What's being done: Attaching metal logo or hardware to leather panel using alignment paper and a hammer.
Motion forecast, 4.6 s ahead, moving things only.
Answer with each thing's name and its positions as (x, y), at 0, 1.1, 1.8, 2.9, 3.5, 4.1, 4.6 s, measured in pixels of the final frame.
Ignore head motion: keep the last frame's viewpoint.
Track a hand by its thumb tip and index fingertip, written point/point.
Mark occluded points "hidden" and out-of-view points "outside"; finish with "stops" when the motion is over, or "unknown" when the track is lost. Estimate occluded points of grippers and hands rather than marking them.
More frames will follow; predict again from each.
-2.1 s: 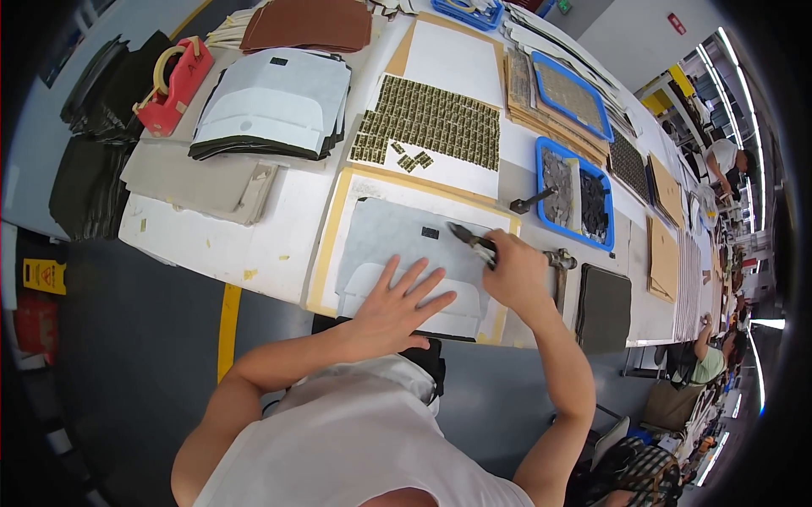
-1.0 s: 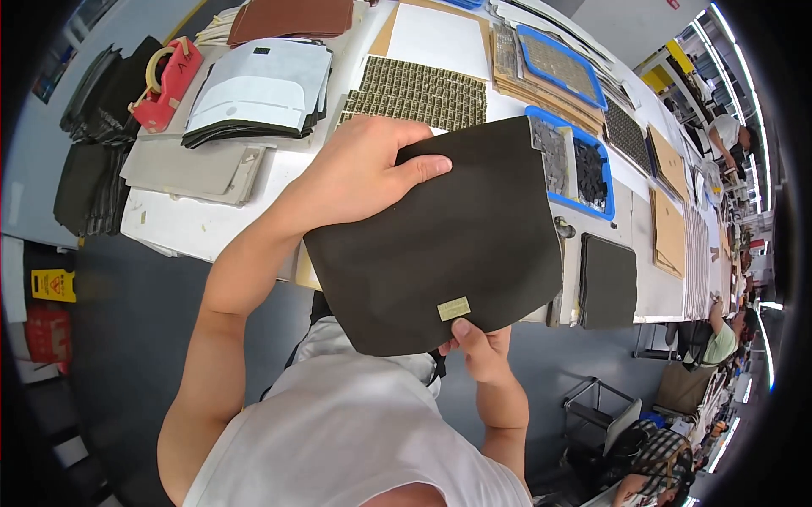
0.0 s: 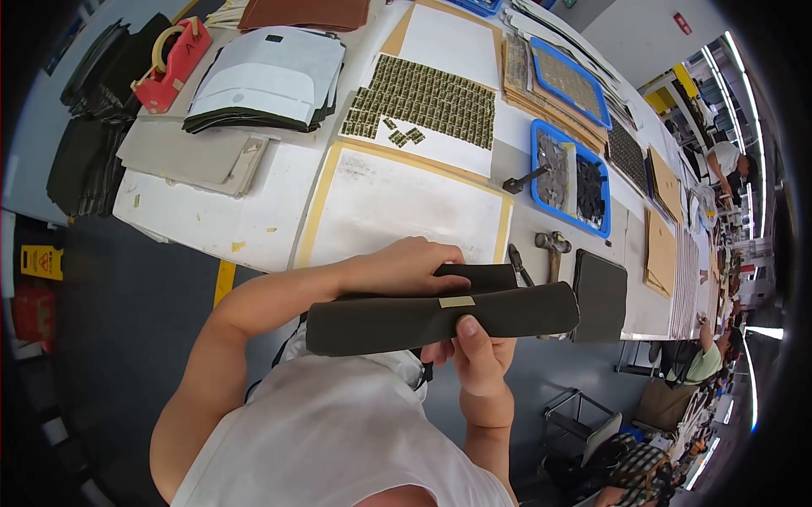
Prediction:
dark leather panel with pale backing: (438, 314) outside (275, 87) (263, 84) stops
dark leather panel with pale backing: (600, 295) (600, 295) (600, 295) (602, 300) (542, 254) (405, 248) (408, 251)
left hand: (467, 287)/(456, 277) outside (304, 18)/(297, 12) (423, 271)/(446, 239) (426, 173)/(431, 172) (398, 189)/(402, 176) (406, 188)/(408, 173)
right hand: (469, 316)/(434, 324) (402, 273)/(391, 258) (440, 245)/(452, 226) (571, 348)/(579, 332) (496, 313)/(498, 301) (430, 152)/(422, 144) (430, 158)/(433, 151)

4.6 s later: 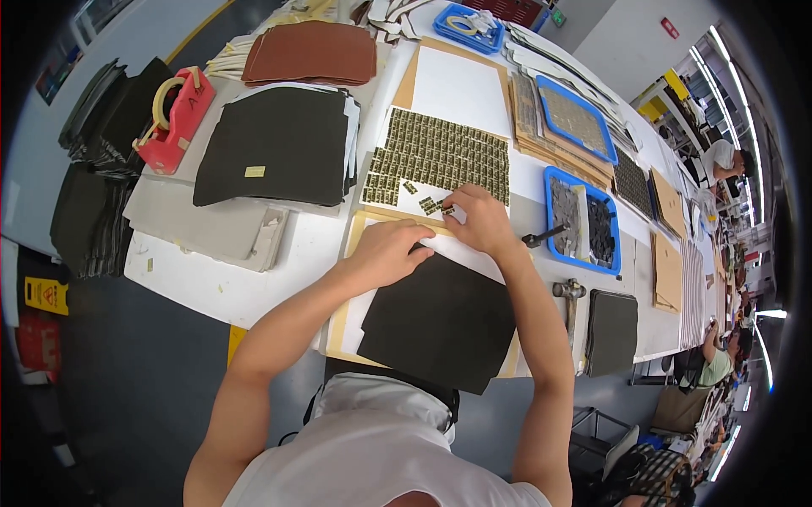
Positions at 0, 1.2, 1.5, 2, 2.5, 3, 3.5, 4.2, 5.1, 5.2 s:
dark leather panel with pale backing: (438, 319) (440, 319) (441, 318) (441, 319) (440, 321) (440, 321) (441, 322) (426, 317) (423, 321) (420, 323)
small gold logo plate: (447, 209) (451, 216) (451, 217) (451, 216) (448, 211) (451, 210) (464, 210) (462, 215) (470, 245) (460, 267)
left hand: (429, 253)/(430, 236) (428, 254)/(429, 242) (428, 255)/(429, 242) (427, 255)/(429, 242) (451, 247)/(444, 221) (451, 245)/(445, 220) (446, 260)/(437, 229) (431, 270)/(427, 255) (429, 270)/(431, 263) (425, 273)/(431, 265)
right hand: (450, 218)/(452, 210) (462, 223)/(453, 214) (462, 222)/(454, 215) (462, 221)/(454, 214) (456, 211)/(455, 206) (454, 207)/(458, 206) (465, 215)/(470, 211) (467, 223)/(471, 216) (470, 248)/(472, 243) (460, 270)/(466, 263)

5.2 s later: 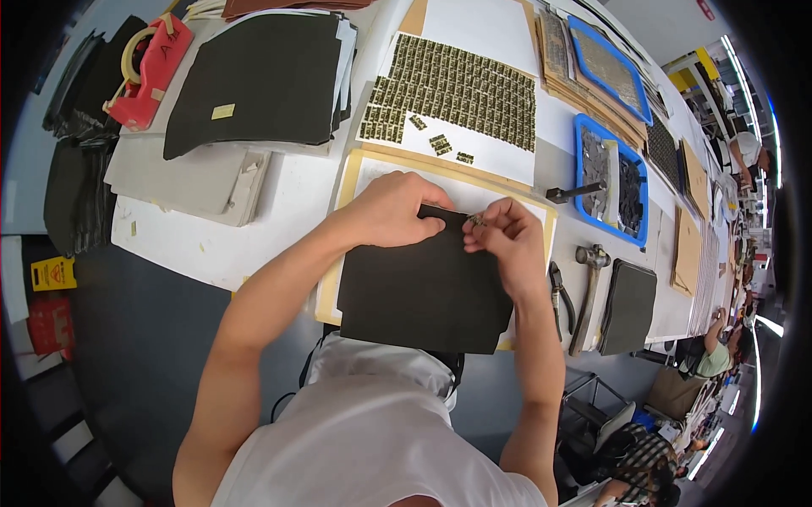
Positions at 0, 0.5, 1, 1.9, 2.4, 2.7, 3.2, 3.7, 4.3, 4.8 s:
small gold logo plate: (476, 221) (448, 249) (448, 250) (447, 250) (446, 249) (447, 246) (440, 235) (440, 232) (438, 238) (434, 240)
left hand: (435, 224)/(441, 214) (429, 237)/(446, 218) (423, 244)/(444, 227) (428, 244)/(448, 226) (431, 246)/(451, 228) (429, 242)/(450, 226) (415, 232)/(438, 210) (434, 241)/(439, 209) (432, 247)/(442, 213) (432, 253)/(445, 217)
right hand: (476, 224)/(484, 216) (447, 257)/(453, 245) (448, 256)/(457, 249) (450, 253)/(458, 248) (449, 251)/(460, 246) (461, 246)/(472, 239) (519, 230)/(533, 204) (510, 236)/(519, 228) (511, 239)/(521, 234) unknown

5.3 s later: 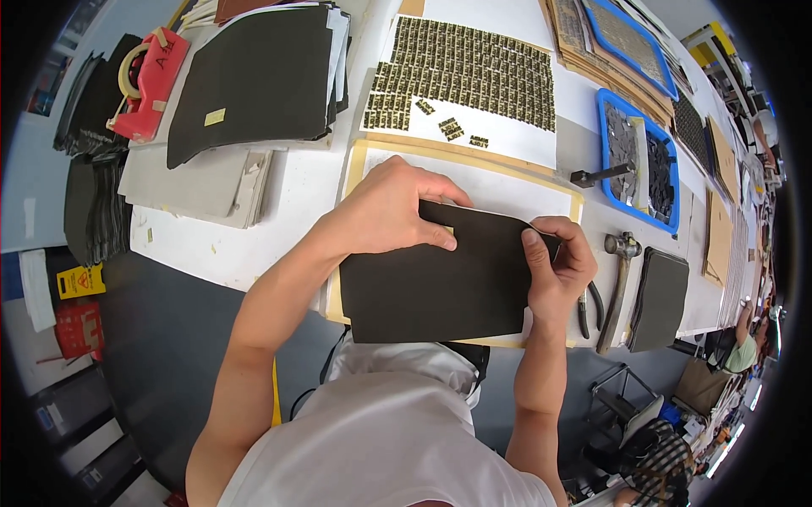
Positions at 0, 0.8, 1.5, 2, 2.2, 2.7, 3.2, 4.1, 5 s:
dark leather panel with pale backing: (440, 273) (441, 270) (444, 294) (482, 283) (475, 264) stops
small silver backing plate: hidden hidden hidden hidden hidden hidden hidden (635, 179) (491, 221)
left hand: (447, 249)/(460, 209) (449, 242)/(458, 207) (489, 400)/(504, 396) (458, 205)/(488, 190) (437, 188)/(451, 171) (471, 236)/(480, 214) (475, 249)/(490, 221) (479, 253)/(499, 221) (470, 228)/(479, 213)
right hand: (524, 231)/(534, 225) (522, 229)/(531, 223) (576, 297)/(518, 247) (556, 261)/(553, 254) (549, 258)/(551, 253) (589, 240)/(597, 228) (602, 162)/(606, 156) (634, 182)/(633, 165) (499, 232)/(500, 216)

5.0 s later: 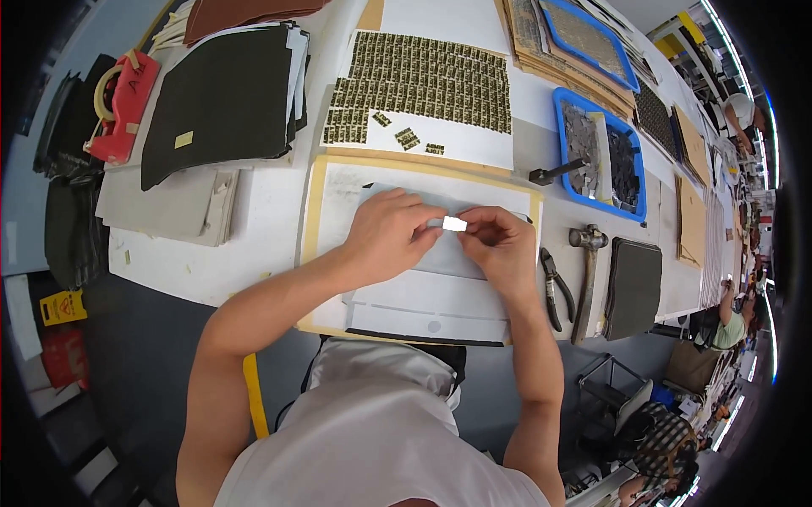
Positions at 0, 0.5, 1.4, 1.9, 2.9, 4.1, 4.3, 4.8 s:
small black rectangular patch: hidden hidden hidden hidden (626, 174) (452, 221) (470, 212) (451, 222)
right hand: (461, 235)/(462, 219) (461, 235)/(462, 216) (462, 231)/(462, 222) (486, 225)/(487, 213) (633, 174)/(629, 170) (462, 232)/(463, 218) (472, 225)/(475, 212) (458, 235)/(461, 220)

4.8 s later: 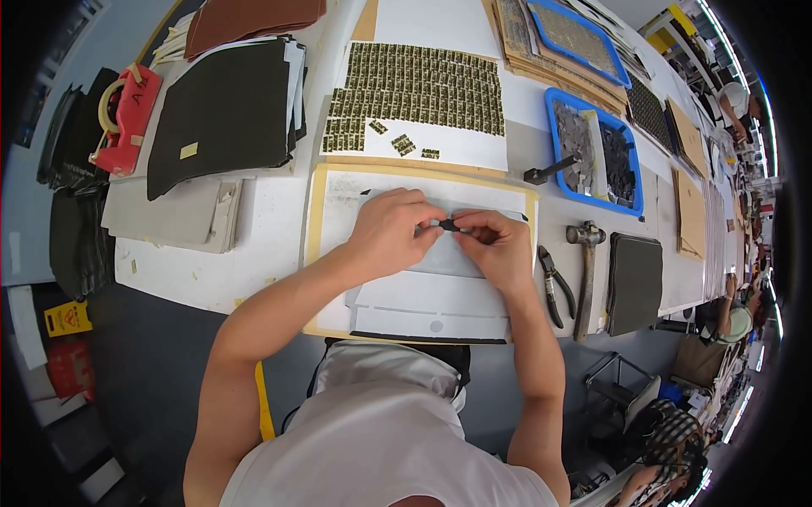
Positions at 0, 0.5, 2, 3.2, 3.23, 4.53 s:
dark steel punch: (552, 169) (552, 169) (475, 216) stops
left hand: (434, 232)/(442, 219) (440, 231)/(438, 222) (440, 237)/(442, 221) (448, 229)/(448, 216) (449, 228)/(449, 216) (454, 230)/(461, 218)
right hand: (456, 237)/(458, 222) (464, 234)/(464, 223) (460, 226)/(463, 213) (585, 301)/(591, 281) (587, 299)/(589, 281) (710, 277)/(698, 274)

